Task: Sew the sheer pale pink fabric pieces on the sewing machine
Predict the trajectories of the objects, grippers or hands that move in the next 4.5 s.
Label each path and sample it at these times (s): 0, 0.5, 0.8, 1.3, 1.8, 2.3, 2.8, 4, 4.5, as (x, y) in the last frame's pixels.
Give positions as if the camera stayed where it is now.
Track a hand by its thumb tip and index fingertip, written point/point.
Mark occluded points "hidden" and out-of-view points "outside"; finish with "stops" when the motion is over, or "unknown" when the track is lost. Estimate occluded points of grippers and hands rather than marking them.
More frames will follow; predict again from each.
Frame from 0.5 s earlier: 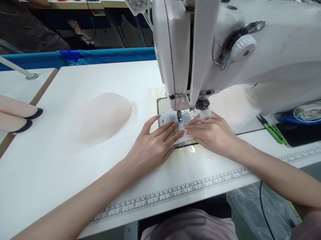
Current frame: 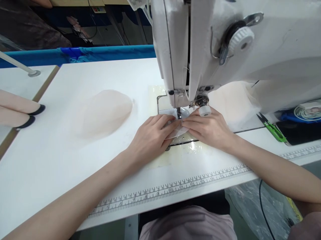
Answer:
sheer pale pink fabric piece: (178, 130) (180, 131) (179, 129) (179, 122) (179, 121) (178, 120) (178, 121) (179, 127) (180, 126)
left hand: (175, 130)/(181, 121) (176, 142)/(185, 134) (175, 140)/(185, 132) (173, 130)/(181, 122) (174, 129)/(182, 123) (174, 126)/(180, 121) (173, 126)/(179, 120) (180, 139)/(183, 127) (180, 138)/(183, 126)
right hand: (188, 123)/(183, 125) (191, 128)/(186, 133) (189, 127)/(187, 133) (191, 120)/(186, 125) (191, 119)/(187, 123) (190, 117)/(187, 121) (191, 115)/(188, 120) (193, 123)/(184, 118) (193, 123)/(184, 119)

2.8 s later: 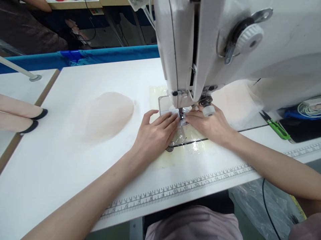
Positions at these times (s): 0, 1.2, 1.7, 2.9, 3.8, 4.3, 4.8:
sheer pale pink fabric piece: (181, 121) (182, 127) (183, 126) (182, 128) (180, 124) (181, 121) (181, 120)
left hand: (177, 127)/(182, 121) (184, 140)/(186, 127) (184, 139)/(186, 126) (181, 143)/(186, 133) (179, 137)/(184, 127) (179, 135)/(185, 125) (181, 139)/(183, 126)
right hand: (194, 116)/(190, 120) (196, 123)/(187, 118) (196, 123)/(187, 119) (195, 131)/(194, 139) (194, 127)/(190, 131) (192, 128)/(187, 130) (193, 127)/(188, 126)

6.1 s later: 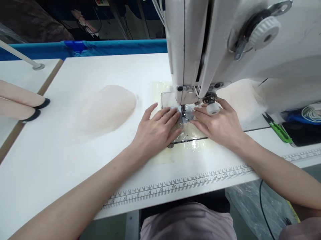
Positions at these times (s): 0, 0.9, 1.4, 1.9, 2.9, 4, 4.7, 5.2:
sheer pale pink fabric piece: (183, 115) (178, 137) (172, 150) (174, 146) (173, 135) (172, 138) (171, 139) (172, 134)
left hand: (182, 129)/(183, 113) (175, 129)/(170, 133) (172, 136)/(176, 127) (167, 132)/(172, 135) (185, 133)/(174, 134) (177, 134)/(180, 134) (183, 139)/(170, 143) (168, 135)/(178, 127)
right hand: (193, 119)/(195, 116) (184, 143)/(184, 134) (184, 143)/(183, 140) (183, 137)/(183, 134) (182, 142)/(182, 127) (187, 135)/(185, 132) (192, 132)/(188, 138) (192, 131)/(186, 136)

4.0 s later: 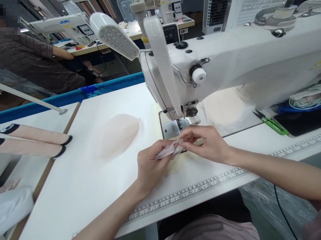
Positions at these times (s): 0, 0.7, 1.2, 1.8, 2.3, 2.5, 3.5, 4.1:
sheer pale pink fabric piece: (170, 150) (169, 151) (170, 147) (169, 148) (171, 150) (171, 151) (171, 155) (172, 160)
left hand: (174, 146)/(177, 146) (179, 150)/(169, 155) (167, 148)/(174, 139) (174, 146)/(176, 145) (172, 147)/(177, 146) (172, 147)/(177, 147) (176, 148)/(177, 149) (177, 151)/(178, 145)
right hand: (181, 145)/(178, 143) (186, 142)/(183, 148) (186, 141)/(182, 146) (184, 142)/(180, 144) (183, 143)/(180, 146) (183, 144)/(180, 144) (181, 148)/(180, 151) (185, 155)/(186, 158)

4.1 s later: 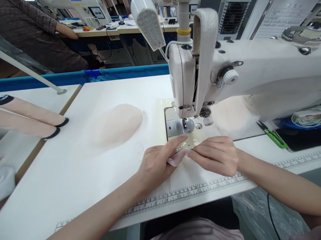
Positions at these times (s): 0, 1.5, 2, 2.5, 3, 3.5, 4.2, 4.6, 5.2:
sheer pale pink fabric piece: (178, 157) (184, 147) (184, 144) (185, 142) (186, 138) (181, 134) (184, 140) (183, 135) (182, 129)
left hand: (184, 149)/(186, 143) (186, 145)/(188, 134) (186, 143)/(188, 132) (186, 142)/(188, 132) (185, 143)/(189, 135) (173, 133)/(181, 134) (182, 147)/(192, 140) (181, 145)/(190, 137) (180, 141)/(188, 135)
right hand: (192, 154)/(192, 157) (198, 135)/(191, 134) (198, 134)/(192, 132) (199, 134)/(192, 131) (198, 131)/(190, 132) (192, 130)/(188, 129) (195, 135)/(193, 141) (195, 134)/(192, 138) (192, 134)/(190, 133)

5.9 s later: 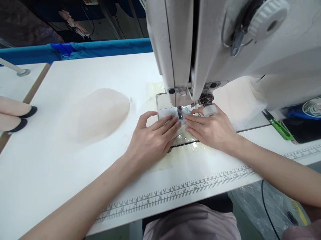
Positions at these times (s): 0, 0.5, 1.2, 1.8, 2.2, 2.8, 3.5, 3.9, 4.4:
sheer pale pink fabric piece: (177, 119) (178, 118) (175, 125) (177, 127) (179, 119) stops
left hand: (175, 133)/(185, 125) (175, 131)/(186, 123) (174, 132)/(172, 128) (168, 128)/(181, 122) (172, 134)/(185, 123) (174, 133)/(185, 123) (173, 135)/(183, 125) (173, 134)/(183, 124) (170, 133)/(184, 123)
right hand: (188, 124)/(187, 121) (187, 124)/(185, 120) (196, 124)/(185, 130) (184, 133)/(185, 131) (187, 124)/(189, 119) (187, 123)/(189, 117) (199, 126)/(185, 130) (199, 125)/(186, 128) (203, 123)/(185, 124)

